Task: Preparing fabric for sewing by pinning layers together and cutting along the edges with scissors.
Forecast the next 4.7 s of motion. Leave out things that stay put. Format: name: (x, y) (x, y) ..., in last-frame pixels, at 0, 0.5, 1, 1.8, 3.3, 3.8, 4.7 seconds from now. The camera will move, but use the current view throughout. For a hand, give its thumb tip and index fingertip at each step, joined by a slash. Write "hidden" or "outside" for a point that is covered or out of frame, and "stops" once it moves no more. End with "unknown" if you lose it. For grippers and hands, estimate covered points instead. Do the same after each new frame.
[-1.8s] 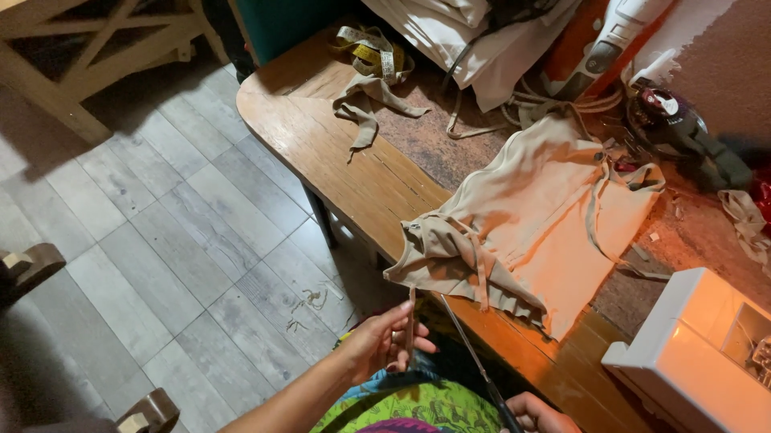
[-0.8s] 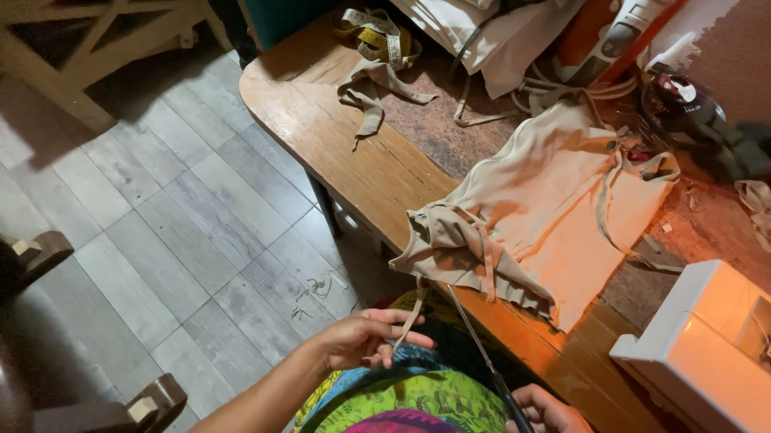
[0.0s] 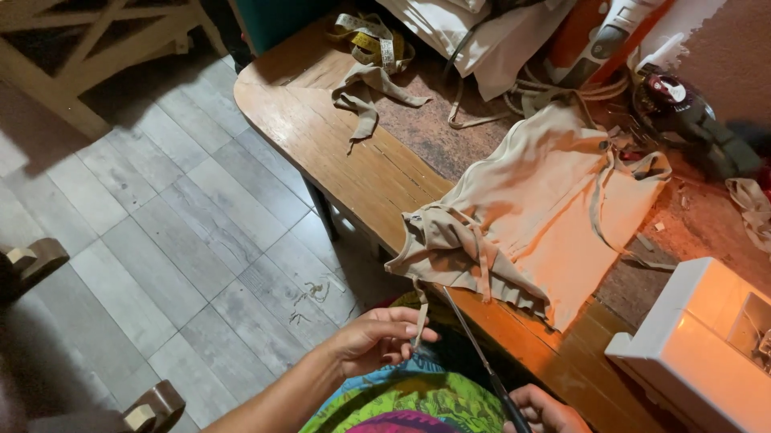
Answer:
black-handled scissors: hidden hidden (498, 371) (522, 305) (527, 300) (519, 303) (525, 298)
left hand: (418, 332)/(427, 323) (422, 322)/(431, 305) (426, 317)/(423, 302) (456, 345)/(433, 336) (474, 347)/(475, 337) (468, 329)/(470, 339) (463, 329)/(467, 335)

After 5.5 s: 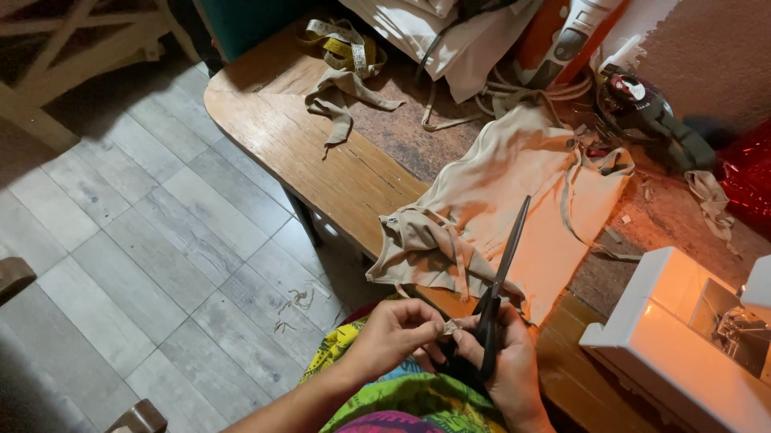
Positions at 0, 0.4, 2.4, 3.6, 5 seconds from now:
black-handled scissors: (495, 292) (495, 292) (554, 346) stops
beige fabric top with straps: (504, 219) (503, 218) (507, 219) (513, 188) (508, 205)
thin beige fabric strap: (438, 125) (438, 125) (438, 125) (438, 125) (520, 284)
left hand: (444, 324)/(443, 331) (448, 332)/(453, 337) (467, 339)/(465, 341) (430, 322)/(444, 314) (456, 370)/(455, 369)
right hand: (458, 330)/(475, 317) (458, 331)/(479, 316) (515, 409)/(520, 355) (429, 152)/(428, 134) (526, 262)/(526, 264)

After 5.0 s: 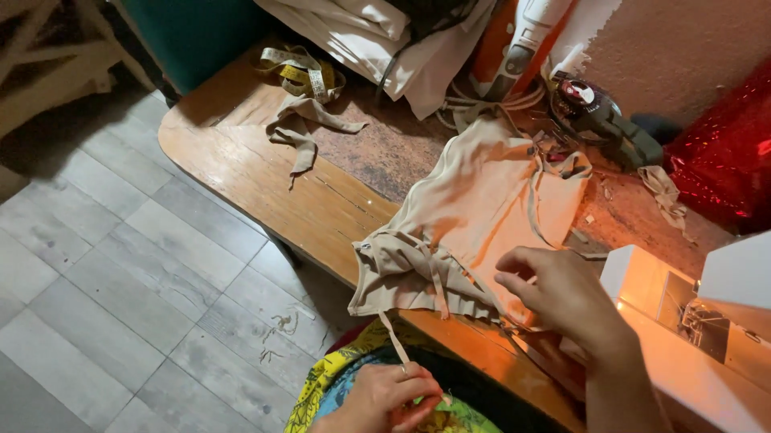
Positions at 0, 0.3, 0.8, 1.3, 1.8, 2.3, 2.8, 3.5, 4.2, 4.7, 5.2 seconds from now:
thin beige fabric strap: (496, 298) (473, 281) (466, 331) (491, 326) (487, 329) (497, 336) (451, 318) (452, 308) (449, 308) (449, 308) hidden
left hand: (442, 395)/(441, 395) (435, 387)/(435, 380) (449, 381)/(452, 372) (463, 325)/(456, 326) (462, 324)/(461, 319) (456, 332)/(461, 304) (367, 306)/(355, 311) (345, 278)/(339, 282) (344, 276)/(331, 275) (345, 278)/(331, 276) (472, 378)/(462, 328)
right hand: (499, 277)/(499, 278) (475, 284)/(476, 287) (483, 345)/(482, 347) (514, 327)/(506, 324) (498, 343)/(491, 336) (479, 348)/(482, 323) (462, 327)/(463, 311) (468, 312)/(464, 308) (471, 328)/(458, 309) stops

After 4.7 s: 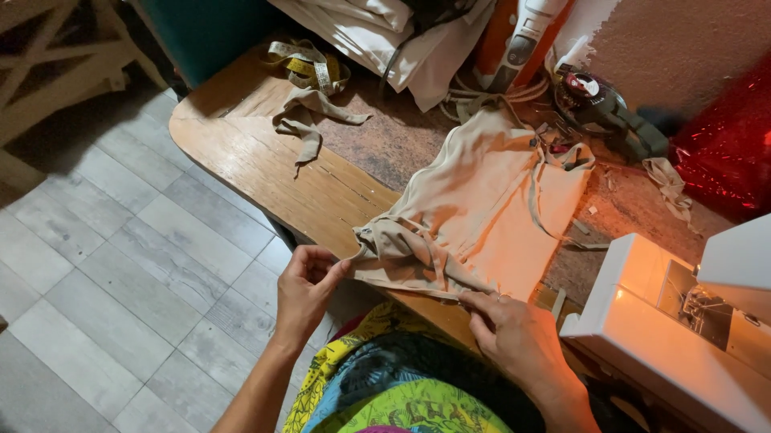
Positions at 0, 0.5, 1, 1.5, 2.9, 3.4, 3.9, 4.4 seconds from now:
left hand: (347, 263)/(334, 261) (471, 361)/(462, 312) (471, 362)/(458, 307) (472, 364)/(457, 312) (400, 230)/(386, 234) (364, 270)/(378, 264) (351, 265)/(358, 258) (346, 257)/(335, 256)
right hand: (475, 316)/(459, 295) (471, 317)/(459, 295) (481, 324)/(479, 304) (482, 278)/(476, 268) (464, 305)/(458, 297) (466, 306)/(460, 301) (461, 302)/(458, 301) (394, 307)/(399, 297)

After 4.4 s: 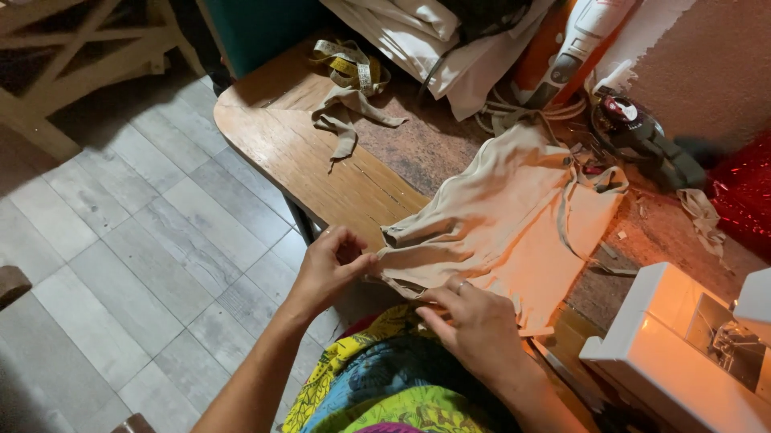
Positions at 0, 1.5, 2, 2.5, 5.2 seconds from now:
left hand: (375, 256)/(365, 254) (374, 266)/(364, 266) (374, 265)/(364, 264) (371, 263)/(364, 264) (484, 309)/(473, 311)
right hand: (419, 310)/(425, 301) (477, 302)/(480, 307) (470, 326)/(474, 305) (479, 313)/(477, 309) outside

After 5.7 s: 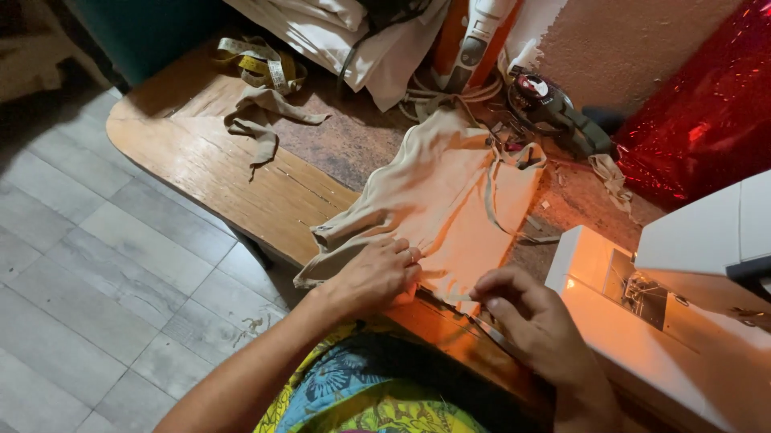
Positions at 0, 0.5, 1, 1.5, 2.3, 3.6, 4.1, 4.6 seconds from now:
left hand: (418, 279)/(405, 278) (410, 279)/(394, 284) (410, 287)/(411, 280) (405, 301)/(406, 297) (392, 312)/(402, 297) (391, 323)/(401, 301) (397, 316)/(398, 301) (399, 313)/(394, 300)
right hand: (488, 301)/(478, 291) (458, 290)/(448, 282) (457, 295)/(443, 291) (456, 295)/(450, 295) (437, 295)/(442, 293) (503, 321)/(503, 324) (445, 287)/(443, 283) (433, 255)/(423, 259)

